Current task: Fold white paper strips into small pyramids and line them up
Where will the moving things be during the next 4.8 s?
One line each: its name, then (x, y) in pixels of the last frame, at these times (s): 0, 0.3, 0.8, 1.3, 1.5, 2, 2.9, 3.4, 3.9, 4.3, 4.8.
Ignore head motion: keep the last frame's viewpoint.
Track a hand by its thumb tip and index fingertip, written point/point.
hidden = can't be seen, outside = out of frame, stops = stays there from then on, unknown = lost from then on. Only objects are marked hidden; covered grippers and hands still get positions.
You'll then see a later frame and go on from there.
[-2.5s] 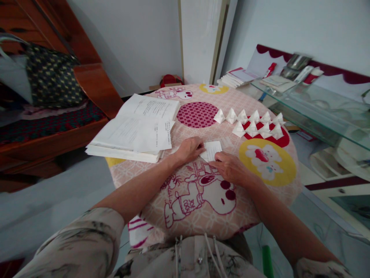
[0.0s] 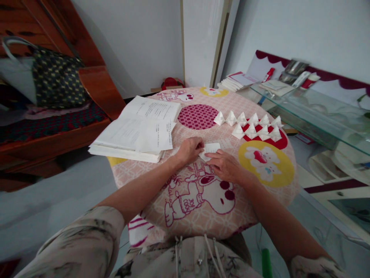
left hand: (201, 149)/(202, 149) (203, 160)/(202, 162) (197, 159)/(196, 158) (192, 145)/(190, 144) (194, 147)/(194, 141) (200, 152)/(204, 153) (201, 164)/(209, 164) stops
right hand: (213, 166)/(208, 169) (211, 165)/(209, 169) (212, 166)/(207, 168) (212, 166)/(207, 168) (212, 166)/(207, 167) (210, 165)/(206, 167) (217, 153)/(215, 155) (211, 149)/(210, 152) stops

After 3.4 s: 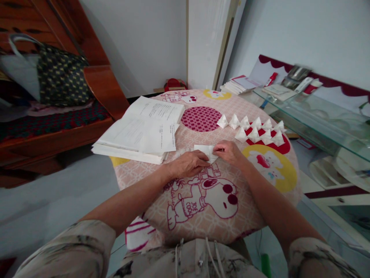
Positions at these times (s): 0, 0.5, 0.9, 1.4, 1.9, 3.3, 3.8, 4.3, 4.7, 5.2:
left hand: (204, 167)/(212, 169) (203, 168)/(210, 165) (203, 169)/(211, 166) (203, 169)/(210, 167) (203, 169)/(210, 166) (204, 169)/(210, 167) (205, 167)/(212, 164) (203, 157)/(204, 155) (195, 145)/(201, 144) (203, 151)/(205, 145)
right hand: (214, 152)/(213, 155) (212, 152)/(211, 155) (212, 151)/(210, 155) (211, 150)/(211, 155) (214, 149)/(213, 152) (228, 149)/(223, 149) (217, 162)/(212, 166) (214, 165)/(208, 167) (214, 164)/(208, 166) (212, 156)/(210, 148)

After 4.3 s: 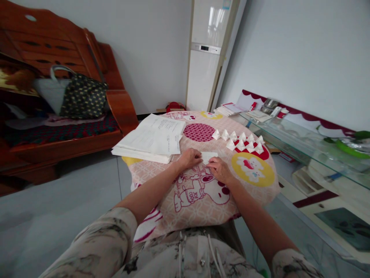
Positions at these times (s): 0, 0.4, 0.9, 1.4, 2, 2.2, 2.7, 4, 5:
left hand: (201, 161)/(202, 160) (195, 152)/(200, 151) (201, 157)/(203, 152) (201, 157)/(203, 152) (202, 156)/(201, 152) (201, 156)/(202, 153) (200, 156)/(203, 152) (200, 156)/(206, 152) (200, 156)/(203, 150)
right hand: (210, 167)/(205, 170) (210, 167)/(205, 169) (209, 161)/(206, 155) (209, 161)/(206, 152) (209, 161)/(207, 150) (209, 161)/(208, 150) (211, 159)/(207, 150) (212, 158)/(214, 148) (213, 158)/(213, 153)

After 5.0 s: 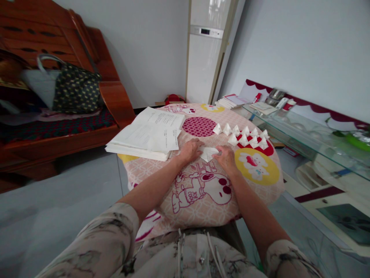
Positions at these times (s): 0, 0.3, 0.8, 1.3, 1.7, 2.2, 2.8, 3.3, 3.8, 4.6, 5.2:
left hand: (200, 152)/(203, 145) (195, 152)/(196, 147) (192, 151)/(194, 148) (190, 148)/(193, 148) (190, 145)/(191, 148) (191, 145)/(192, 147) (199, 151)/(202, 149) (201, 152)/(207, 153) (201, 152)/(207, 153) (200, 154)/(206, 157) (202, 157)/(205, 158)
right hand: (214, 155)/(214, 148) (213, 156)/(206, 154) (209, 158)/(203, 158) (210, 158)/(204, 158) (210, 158)/(205, 160) (209, 159)/(204, 159) (209, 158)/(204, 159) (211, 160)/(206, 162) (210, 158)/(209, 146) (211, 160)/(207, 157) (211, 160)/(209, 162)

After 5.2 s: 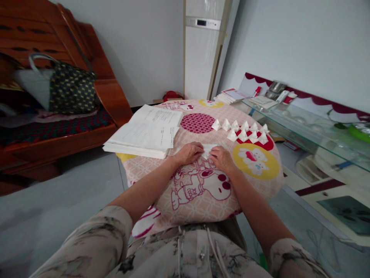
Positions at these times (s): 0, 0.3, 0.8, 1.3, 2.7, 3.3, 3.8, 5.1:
left hand: (200, 154)/(204, 154) (200, 155)/(206, 154) (200, 160)/(209, 158) (201, 160)/(209, 159) (200, 155)/(204, 156) (203, 149)/(203, 139) (191, 149)/(197, 140) (202, 155)/(207, 152)

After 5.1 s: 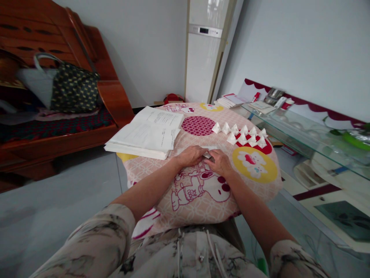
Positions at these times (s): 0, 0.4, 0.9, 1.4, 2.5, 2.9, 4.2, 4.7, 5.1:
left hand: (202, 157)/(207, 154) (200, 149)/(205, 148) (197, 153)/(199, 147) (200, 158)/(204, 160) (202, 162)/(203, 161) (203, 163)/(203, 161) (196, 152)/(195, 154) stops
right hand: (206, 160)/(206, 155) (214, 152)/(211, 152) (212, 155)/(212, 152) (210, 160)/(206, 159) (208, 160)/(208, 163) (207, 161)/(208, 164) (213, 155)/(210, 154) stops

